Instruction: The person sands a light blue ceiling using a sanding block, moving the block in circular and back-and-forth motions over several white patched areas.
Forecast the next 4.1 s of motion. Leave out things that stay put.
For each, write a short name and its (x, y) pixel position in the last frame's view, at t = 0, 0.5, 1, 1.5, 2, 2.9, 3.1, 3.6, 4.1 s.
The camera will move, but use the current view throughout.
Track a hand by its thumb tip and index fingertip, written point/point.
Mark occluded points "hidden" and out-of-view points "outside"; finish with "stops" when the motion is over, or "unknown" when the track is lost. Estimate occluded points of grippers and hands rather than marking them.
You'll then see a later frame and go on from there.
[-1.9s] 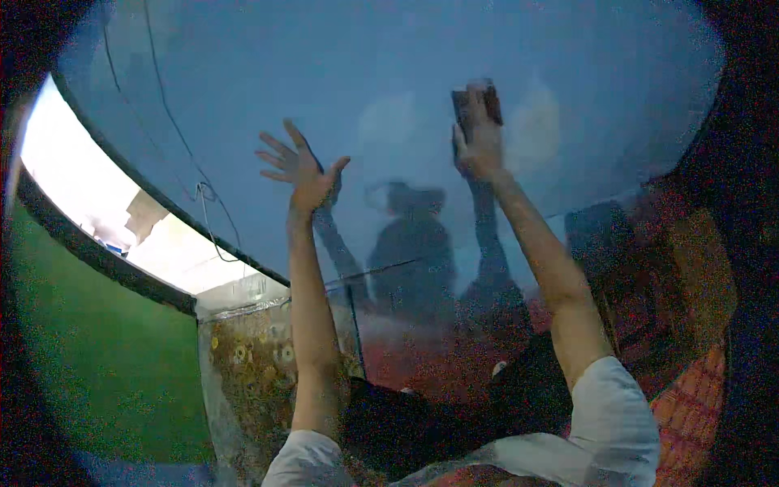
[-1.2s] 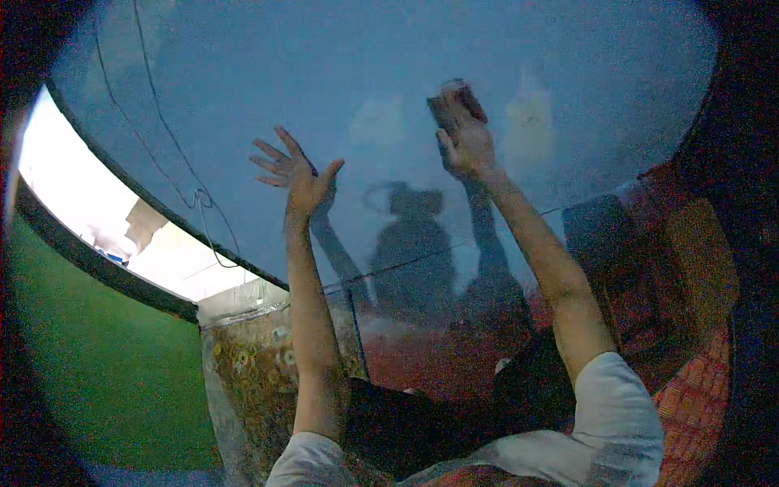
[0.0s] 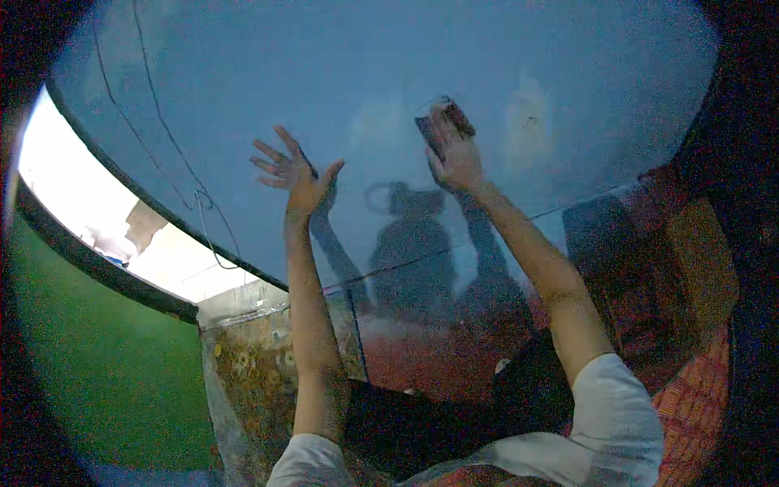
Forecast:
dark brown sanding block: (444, 123) (436, 126) (433, 136) (437, 129) (433, 125) (443, 118) (456, 111) (471, 115) (476, 108)
right hand: (434, 146)/(423, 116) (434, 147)/(414, 124) (428, 158)/(409, 137) (426, 145)/(415, 121) (421, 147)/(408, 113) (425, 137)/(426, 103) (432, 124)/(435, 94) (445, 127)/(453, 94) (446, 124)/(460, 89)

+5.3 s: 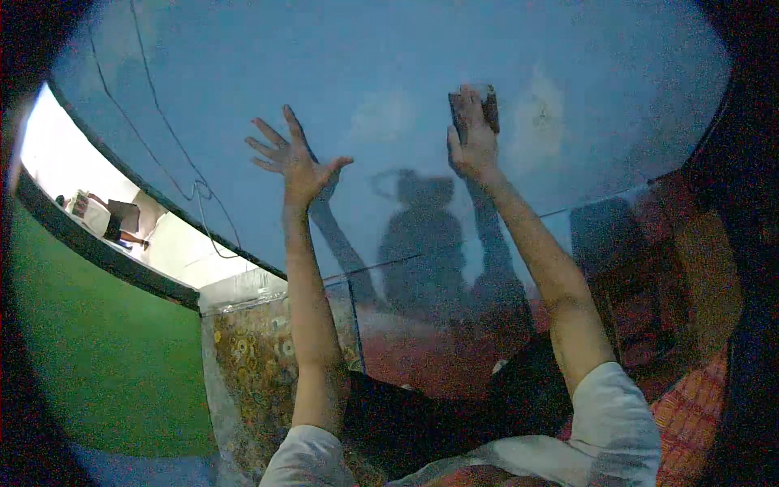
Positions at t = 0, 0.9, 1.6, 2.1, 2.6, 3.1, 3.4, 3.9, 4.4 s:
dark brown sanding block: (473, 111) (497, 99) (480, 111) (471, 98) (489, 89) (511, 86) (471, 102) (485, 96) (500, 89)
left hand: (357, 160)/(285, 108) (392, 133)/(326, 84) (381, 142)/(318, 92) stops
right hand: (452, 129)/(450, 96) (475, 115)/(477, 84) (471, 126)/(462, 102) (462, 117)/(457, 88) (472, 110)/(483, 73) (489, 102)/(498, 71) (461, 126)/(457, 92) (470, 118)/(470, 86) (481, 106)/(495, 73)

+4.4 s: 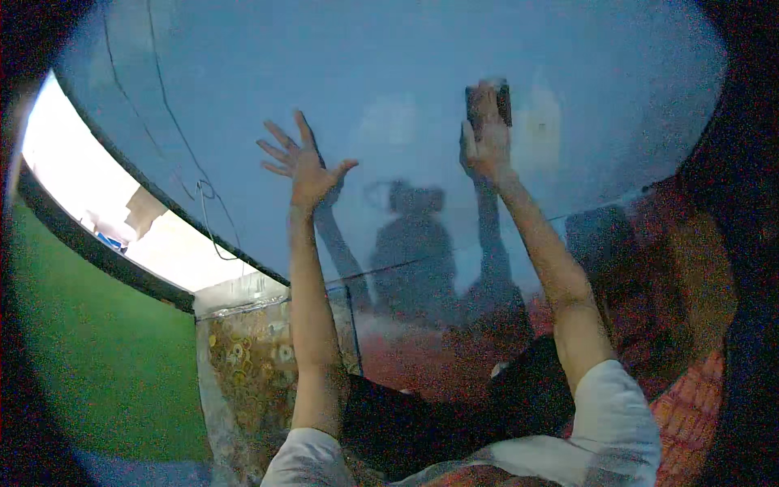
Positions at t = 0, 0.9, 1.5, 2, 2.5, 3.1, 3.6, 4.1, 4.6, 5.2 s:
dark brown sanding block: (488, 105) (472, 106) (462, 98) (452, 81) (462, 97) (454, 92) (456, 86) (454, 102) (462, 106) (463, 97)
right hand: (467, 123)/(483, 87) (452, 125)/(463, 90) (450, 133)/(455, 102) (444, 117)/(443, 75) (448, 121)/(440, 89) (432, 110)/(426, 78) (431, 107)/(432, 69) (420, 130)/(432, 87) (427, 153)/(430, 94) (429, 128)/(440, 82)

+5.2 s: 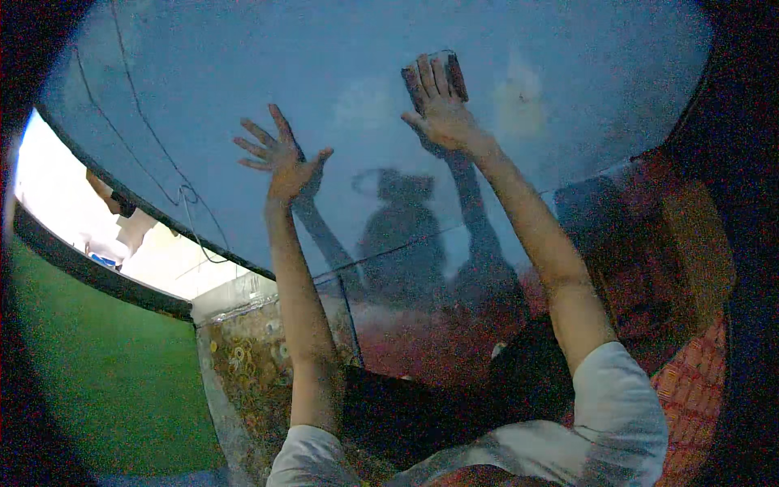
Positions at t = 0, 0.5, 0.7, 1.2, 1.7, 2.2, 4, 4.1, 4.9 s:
dark brown sanding block: (435, 80) (440, 75) (441, 74) (448, 69) (445, 67) (444, 69) (474, 84) (469, 103) (480, 74)
right hand: (403, 114)/(409, 68) (421, 105)/(411, 67) (419, 104)/(412, 66) (424, 95)/(419, 57) (420, 94)/(421, 54) (419, 98)/(421, 56) (450, 100)/(449, 68) (445, 125)/(448, 91) (453, 91)/(467, 57)

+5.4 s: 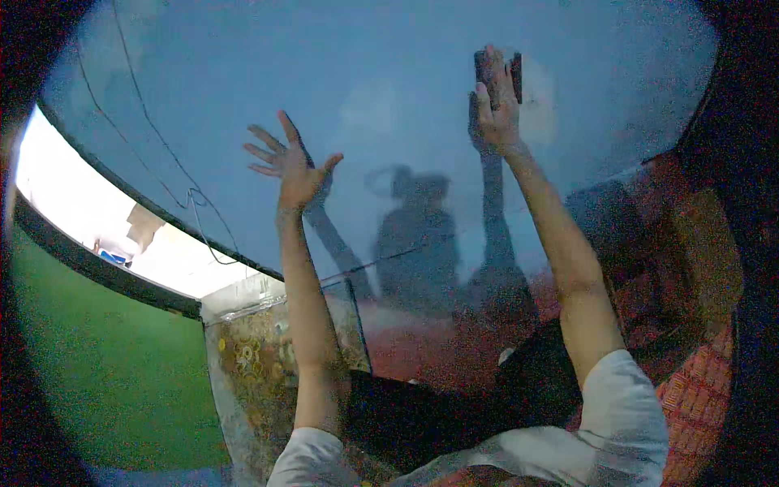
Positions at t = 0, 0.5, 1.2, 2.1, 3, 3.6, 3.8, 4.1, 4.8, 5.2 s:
dark brown sanding block: (498, 77) (492, 135) (481, 56) (475, 93) (481, 134) (480, 130) (471, 109) (464, 93) (479, 138) (484, 70)
right hand: (479, 87)/(492, 52) (472, 151)/(476, 123) (467, 71)/(465, 42) (457, 110)/(461, 77) (465, 160)/(463, 130) (464, 154)/(453, 130) (452, 128)/(447, 99) (443, 112)/(442, 78) (470, 158)/(456, 136) (466, 88)/(458, 69)

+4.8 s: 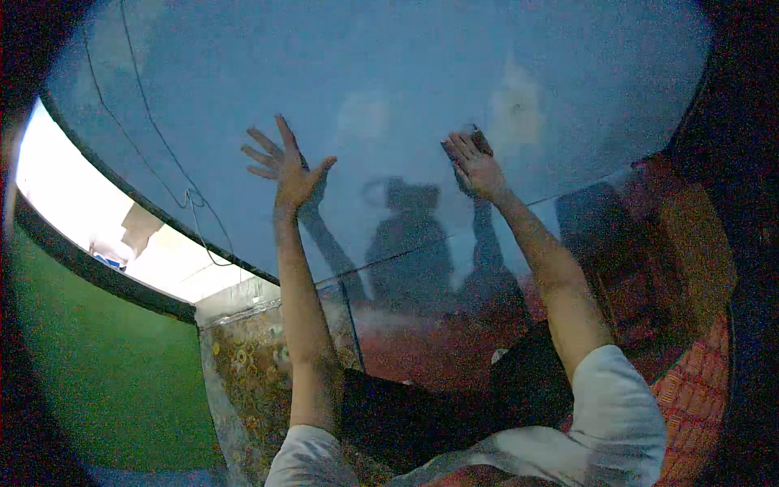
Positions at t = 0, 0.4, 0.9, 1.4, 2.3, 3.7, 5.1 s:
dark brown sanding block: (467, 145) (471, 78) (462, 118) (458, 107) (463, 114) (445, 112) (448, 113)
right hand: (459, 163)/(445, 143) (454, 96)/(446, 79) (450, 138)/(441, 112) (445, 123)/(434, 102) (454, 138)/(441, 110) (443, 138)/(423, 112) (439, 132)/(422, 111)

